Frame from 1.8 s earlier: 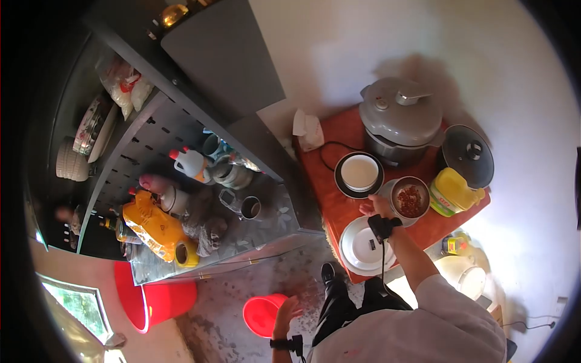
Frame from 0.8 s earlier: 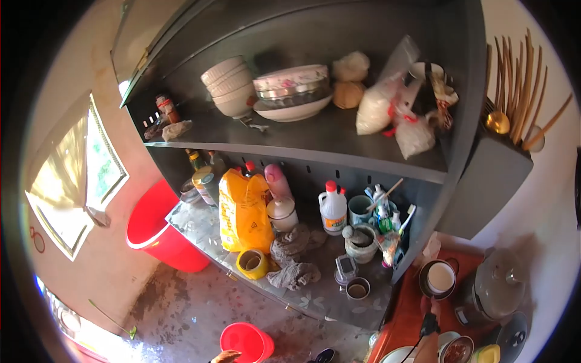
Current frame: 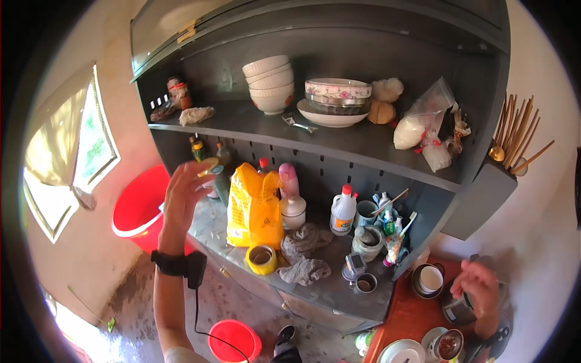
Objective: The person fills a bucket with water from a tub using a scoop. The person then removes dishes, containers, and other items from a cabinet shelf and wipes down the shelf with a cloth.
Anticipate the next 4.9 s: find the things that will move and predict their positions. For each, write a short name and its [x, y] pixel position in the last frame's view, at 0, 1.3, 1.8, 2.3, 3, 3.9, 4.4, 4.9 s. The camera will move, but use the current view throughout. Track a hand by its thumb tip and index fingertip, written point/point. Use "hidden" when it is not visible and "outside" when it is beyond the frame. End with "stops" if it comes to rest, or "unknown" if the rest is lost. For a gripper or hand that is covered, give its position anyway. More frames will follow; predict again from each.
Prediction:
stack of floral bowl, steel dish and plate: [336, 102] [331, 93] [367, 144] [474, 295] [425, 317] [416, 318] stops
left hand: [185, 165]/[199, 160] [311, 61]/[326, 76] [325, 70]/[346, 71] [468, 278]/[473, 256] [424, 307]/[419, 298] [416, 311]/[417, 306] [321, 242]/[334, 247] [217, 76]/[230, 87]
right hand: [466, 279]/[462, 261] [355, 70]/[358, 88] [412, 188]/[439, 123] [507, 312]/[500, 296] [441, 322]/[438, 318] [427, 320]/[434, 320] [441, 305]/[436, 298] [321, 81]/[329, 95]

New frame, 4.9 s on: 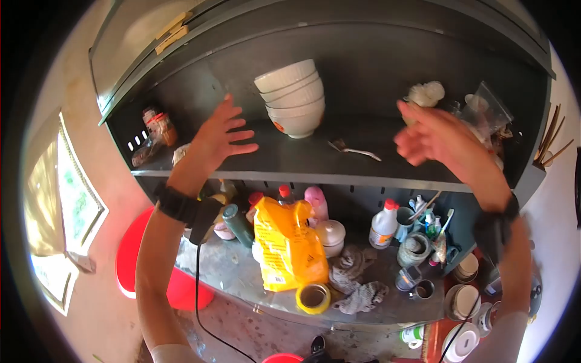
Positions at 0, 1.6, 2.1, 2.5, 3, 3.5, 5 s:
stack of white ribbed bowls: [291, 98] hidden [533, 234] [525, 281] [491, 293] [478, 294] [477, 293]

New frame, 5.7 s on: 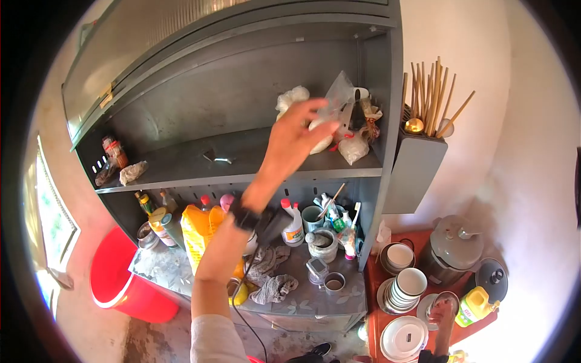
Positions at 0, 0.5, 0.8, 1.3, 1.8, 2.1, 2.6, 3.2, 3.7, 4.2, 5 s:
clear bag of white powder with red print: [330, 113] [303, 109] [281, 131] [366, 311] [386, 340] [374, 322] [394, 331] [346, 269] stops
small bag of white crystals with red tie: [353, 147] [353, 147] [353, 147] [353, 147] [358, 149] [349, 145] [335, 138] [316, 130] [297, 138] [325, 268] [296, 266]
white plastic rice paddle: [360, 94] [360, 94] [360, 94] [360, 94] hidden hidden hidden [344, 92] [341, 84] [392, 216] [510, 91]
left hand: [333, 126]/[324, 107] [298, 81]/[297, 82] [279, 89]/[296, 95] [370, 302]/[378, 291] [370, 145]/[358, 118] [352, 146]/[351, 142] [352, 134]/[354, 126] [316, 115]/[318, 114] [288, 121]/[301, 118] [320, 252]/[331, 246] [298, 260]/[296, 251]
right hand: [452, 299]/[438, 302] [455, 313]/[442, 313] [441, 302]/[436, 296] [380, 315]/[379, 299] [399, 338]/[400, 341] [386, 319]/[386, 322] [403, 328]/[402, 333] [346, 271]/[356, 263] [351, 273]/[364, 260] [359, 232]/[352, 221] [479, 93]/[478, 98]

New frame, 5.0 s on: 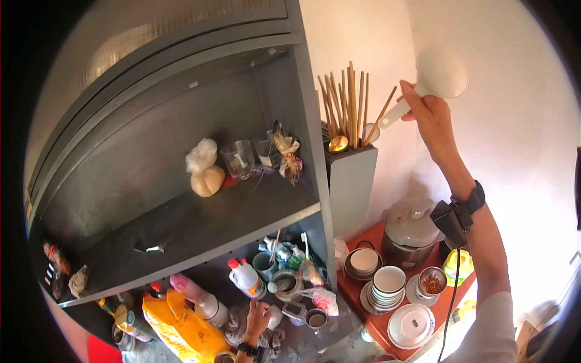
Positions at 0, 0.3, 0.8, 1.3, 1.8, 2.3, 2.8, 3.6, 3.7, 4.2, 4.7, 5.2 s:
white plastic rice paddle: [438, 76] [410, 90] [395, 89] [378, 99] [378, 106] [378, 118] [367, 129] stops
tied bag of beige powder: [205, 171] [205, 171] [205, 171] [205, 171] [204, 172] [177, 165] [238, 326] [261, 317] stops
clear glass with small white spoon: [239, 159] [239, 159] [239, 159] [239, 159] [239, 159] [239, 159] [239, 159] [240, 160] [241, 159] [243, 165] [221, 179] [209, 187]
clear glass with metal spoon: [267, 152] [267, 152] [267, 152] [267, 152] [267, 152] [267, 152] [267, 152] [267, 152] [267, 152] [270, 152] [245, 163] [227, 177]
left hand: [272, 310]/[266, 303] [269, 314]/[259, 302] [279, 329]/[277, 307] [181, 220]/[180, 184] [207, 161]/[194, 151] [158, 149]/[158, 137] [228, 323]/[219, 313] [232, 158]/[226, 147] [237, 156]/[233, 139] [257, 155]/[258, 149] [233, 162]/[234, 158] [204, 186]/[203, 167]
right hand: [404, 88]/[401, 92] [385, 105]/[385, 116] [370, 105]/[368, 100] [366, 123]/[364, 113] [362, 124]/[364, 119] [394, 108]/[389, 96] [373, 115]/[371, 102] [426, 175]/[423, 157] [432, 185]/[429, 167] [453, 205]/[451, 191] [414, 215]/[411, 203] [256, 166]/[249, 149]

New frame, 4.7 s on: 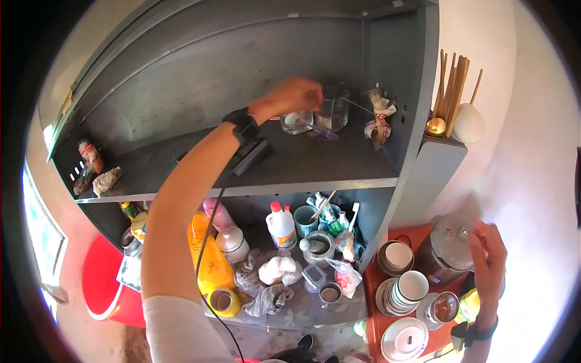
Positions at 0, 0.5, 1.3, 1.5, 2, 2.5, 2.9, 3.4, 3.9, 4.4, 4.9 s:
clear glass with small white spoon: [297, 118] [282, 121] [261, 105] [244, 107] [202, 248] [255, 242] [261, 238] stops
clear glass with metal spoon: [332, 109] [310, 114] [315, 110] [316, 109] [320, 114] [319, 113] [321, 108] [322, 89] [301, 154] [307, 305] [292, 299]
left hand: [317, 104]/[320, 100] [279, 117]/[284, 97] [254, 102]/[251, 96] [229, 106]/[225, 101] [180, 273]/[174, 257] [256, 249]/[254, 243] [265, 243]/[263, 237] [266, 248]/[265, 230] [261, 283]/[263, 269] [263, 329]/[262, 316] [221, 291]/[215, 262]
right hand: [479, 235]/[480, 221] [347, 113]/[345, 93] [325, 122]/[336, 113] [323, 118]/[336, 110] [327, 114]/[340, 104] [328, 116]/[344, 109] [329, 113]/[340, 108] [326, 93]/[344, 90] [343, 171]/[354, 166] [317, 314]/[322, 307] [298, 305]/[305, 300]

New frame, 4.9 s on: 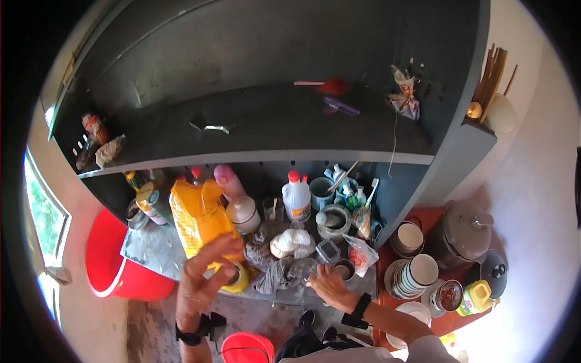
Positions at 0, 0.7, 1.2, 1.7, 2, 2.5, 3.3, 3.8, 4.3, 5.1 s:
small red packet: [334, 87] [334, 87] [335, 89] [337, 91] [338, 92] [363, 69] [406, 183] [445, 272] [391, 304] [359, 287]
purple plastic clip: [340, 107] [342, 105] [325, 97] [325, 97] [325, 97] [325, 97] [325, 97] [325, 97] hidden hidden
thin pink plastic fork: [309, 83] hidden hidden hidden hidden hidden hidden hidden [352, 89] [357, 113]
left hand: [237, 270]/[232, 236] [336, 97]/[343, 94] [350, 88]/[329, 85] [333, 81]/[334, 74] [337, 87]/[342, 68] [361, 59]/[374, 31] [379, 105]/[395, 69] [342, 99]/[342, 82] [344, 89]/[348, 81] [350, 118]/[352, 110]
right hand: [310, 282]/[318, 277] [327, 280]/[328, 271] [347, 285]/[349, 275] [354, 285]/[356, 275] [354, 286]/[356, 277] [375, 272]/[377, 262] [429, 201]/[419, 190] [452, 279]/[447, 278] [403, 308]/[404, 306] [372, 293]/[381, 282]

